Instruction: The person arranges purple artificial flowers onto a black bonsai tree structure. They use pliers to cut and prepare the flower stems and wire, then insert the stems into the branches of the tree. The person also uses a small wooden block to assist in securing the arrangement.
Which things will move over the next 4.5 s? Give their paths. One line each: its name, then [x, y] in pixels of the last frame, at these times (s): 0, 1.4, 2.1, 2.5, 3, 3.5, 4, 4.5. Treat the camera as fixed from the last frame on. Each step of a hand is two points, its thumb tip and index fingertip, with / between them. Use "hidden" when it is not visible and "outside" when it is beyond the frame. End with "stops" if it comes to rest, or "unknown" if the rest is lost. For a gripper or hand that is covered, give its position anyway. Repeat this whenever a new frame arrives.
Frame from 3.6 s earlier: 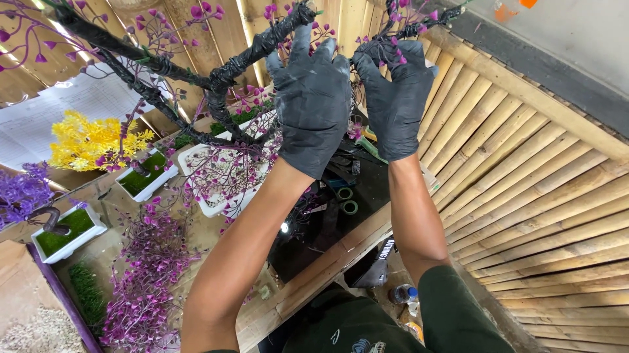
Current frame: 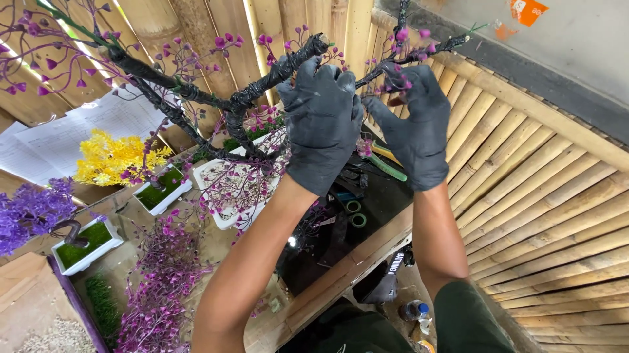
purple flower sprig: hidden [220, 312] [220, 312] [220, 312] [220, 312] [208, 276] [283, 234] [330, 213]
purple flower sprig: [403, 61] [398, 87] stops
left hand: [359, 98]/[342, 69] [201, 297]/[196, 276] [200, 308]/[193, 308] [208, 323]/[207, 308] [194, 313]/[195, 306] [186, 305]/[192, 294] [275, 268]/[283, 259] [325, 241]/[333, 239]
right hand: [369, 93]/[383, 65] [315, 246]/[316, 243] [278, 248]/[286, 239] [276, 250]/[282, 247] [270, 259]/[274, 249] [266, 280]/[260, 271] [286, 261]/[285, 251] [331, 239]/[334, 230]

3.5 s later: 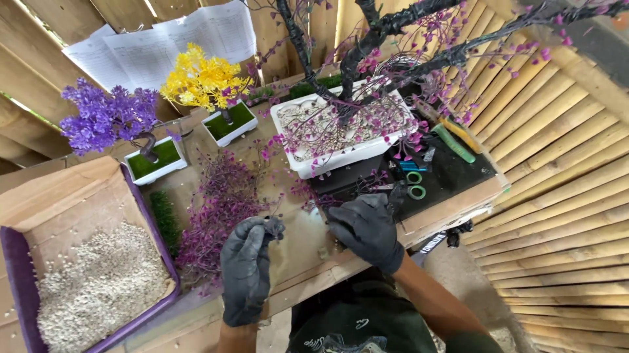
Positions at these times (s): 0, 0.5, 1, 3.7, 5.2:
purple flower sprig: [283, 208] [363, 183] [411, 172] hidden outside
left hand: [259, 229]/[266, 221] [348, 213]/[356, 207] [398, 199]/[405, 200] [505, 44]/[504, 14] [500, 34]/[497, 30]
right hand: [335, 223]/[329, 214] [363, 209]/[364, 199] [412, 197]/[417, 188] unknown

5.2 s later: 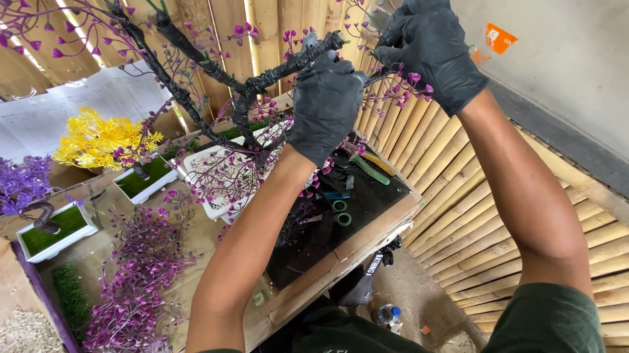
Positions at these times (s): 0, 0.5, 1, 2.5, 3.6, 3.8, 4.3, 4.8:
purple flower sprig: [362, 27] [362, 11] [362, 14] [363, 33] [368, 43] [367, 45] [368, 51] [375, 26]
left hand: [366, 84]/[364, 81] [364, 86]/[364, 81] [365, 90]/[367, 79] [361, 97]/[363, 79] [363, 93]/[341, 67] [362, 95]/[326, 59] [365, 94]/[366, 85] [366, 92]/[364, 82]
right hand: [375, 51]/[390, 43] [380, 65]/[385, 39] [376, 68]/[380, 43] [378, 70]/[382, 50] [372, 73]/[378, 55] [372, 65]/[378, 50] [453, 32]/[397, 28] [373, 74]/[378, 50]

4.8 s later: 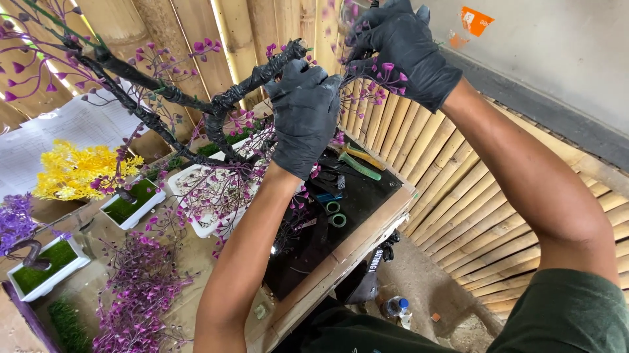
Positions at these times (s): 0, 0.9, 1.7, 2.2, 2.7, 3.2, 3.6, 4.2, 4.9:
purple flower sprig: [344, 22] [331, 20] [315, 24] [336, 40] stops
left hand: [342, 91]/[338, 81] [348, 125]/[319, 76] [316, 208]/[324, 170] [261, 271]/[268, 241] [199, 316]/[180, 277] [157, 304]/[151, 287] [129, 304]/[124, 291] [143, 315]/[140, 291] [196, 326]/[174, 287]
right hand: [349, 71]/[351, 46] [348, 24]/[357, 21] [331, 31]/[330, 22] [412, 36]/[401, 26] [377, 278]/[352, 267] [222, 302]/[203, 287] [221, 281]/[219, 281] [214, 285]/[197, 284] [338, 206]/[333, 206]

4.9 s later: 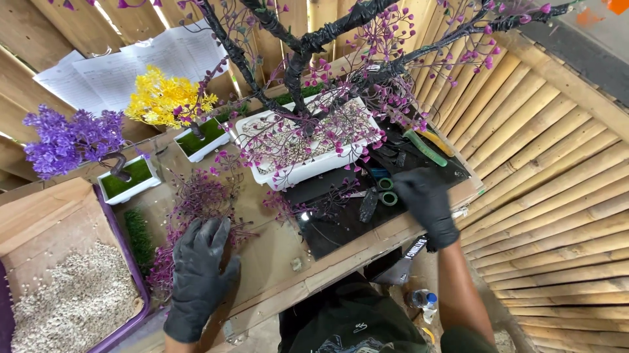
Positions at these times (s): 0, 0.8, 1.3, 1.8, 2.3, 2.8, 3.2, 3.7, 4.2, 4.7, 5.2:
pliers with green and yellow handles: [423, 139] [423, 139] [419, 137] [414, 143] [422, 143] [454, 163] [480, 209] [495, 225] [457, 196] [467, 198] [470, 198]
thin green wire: hidden hidden hidden hidden hidden [434, 157] [444, 158] [460, 154] [460, 142] [468, 161] [464, 171]
left hand: [238, 260]/[225, 221] [275, 284]/[273, 268] [352, 252]/[349, 243] [342, 224]/[334, 209] [408, 170]/[408, 157] [433, 153]/[436, 148] [435, 164]/[437, 160] [440, 167]/[445, 153] [450, 161]/[445, 144] [466, 182]/[464, 155] [454, 188]/[453, 163]
right hand: [394, 182]/[389, 181] [439, 117]/[433, 116] [429, 116]/[425, 112] [404, 147]/[418, 116] [407, 147]/[421, 117] [437, 170]/[451, 137] [481, 221]/[474, 189] [488, 228]/[492, 204] [430, 198]/[445, 178] [438, 197]/[464, 176] [440, 201]/[458, 180]

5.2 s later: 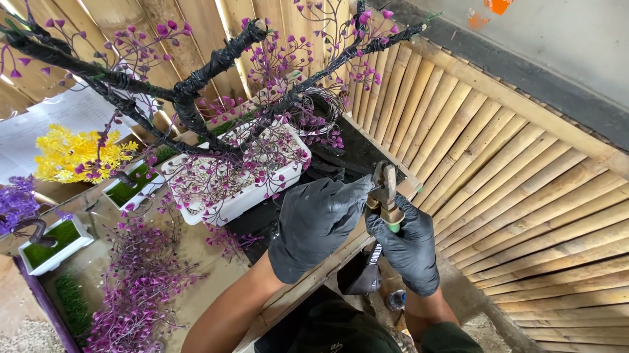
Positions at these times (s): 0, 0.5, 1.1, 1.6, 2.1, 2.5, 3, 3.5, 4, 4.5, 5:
pliers with green and yellow handles: [390, 207] [388, 205] [388, 210] [390, 238] [370, 255] [371, 249] [373, 243] [362, 237] [358, 243] [352, 243] [361, 238]
thin green wire: [374, 184] [372, 185] [370, 193] [360, 233] [362, 241] [346, 235] hidden hidden hidden hidden [327, 217]
left hand: [366, 203]/[358, 181] [357, 206]/[362, 184] [358, 196]/[357, 170] [370, 256]/[382, 183] [357, 266]/[385, 218] [369, 265]/[384, 218] [368, 256]/[380, 223] [359, 244]/[363, 205] [347, 247]/[359, 213] [344, 242]/[355, 217] [331, 232]/[343, 192]
right hand: [363, 216]/[374, 193] [362, 215]/[372, 194] [371, 215]/[381, 195] [370, 237]/[377, 213] [364, 267]/[364, 224] [358, 257]/[363, 220] [346, 257]/[350, 219] [332, 258]/[335, 221] [325, 261]/[330, 235] [327, 258]/[329, 227] [346, 257]/[339, 233]

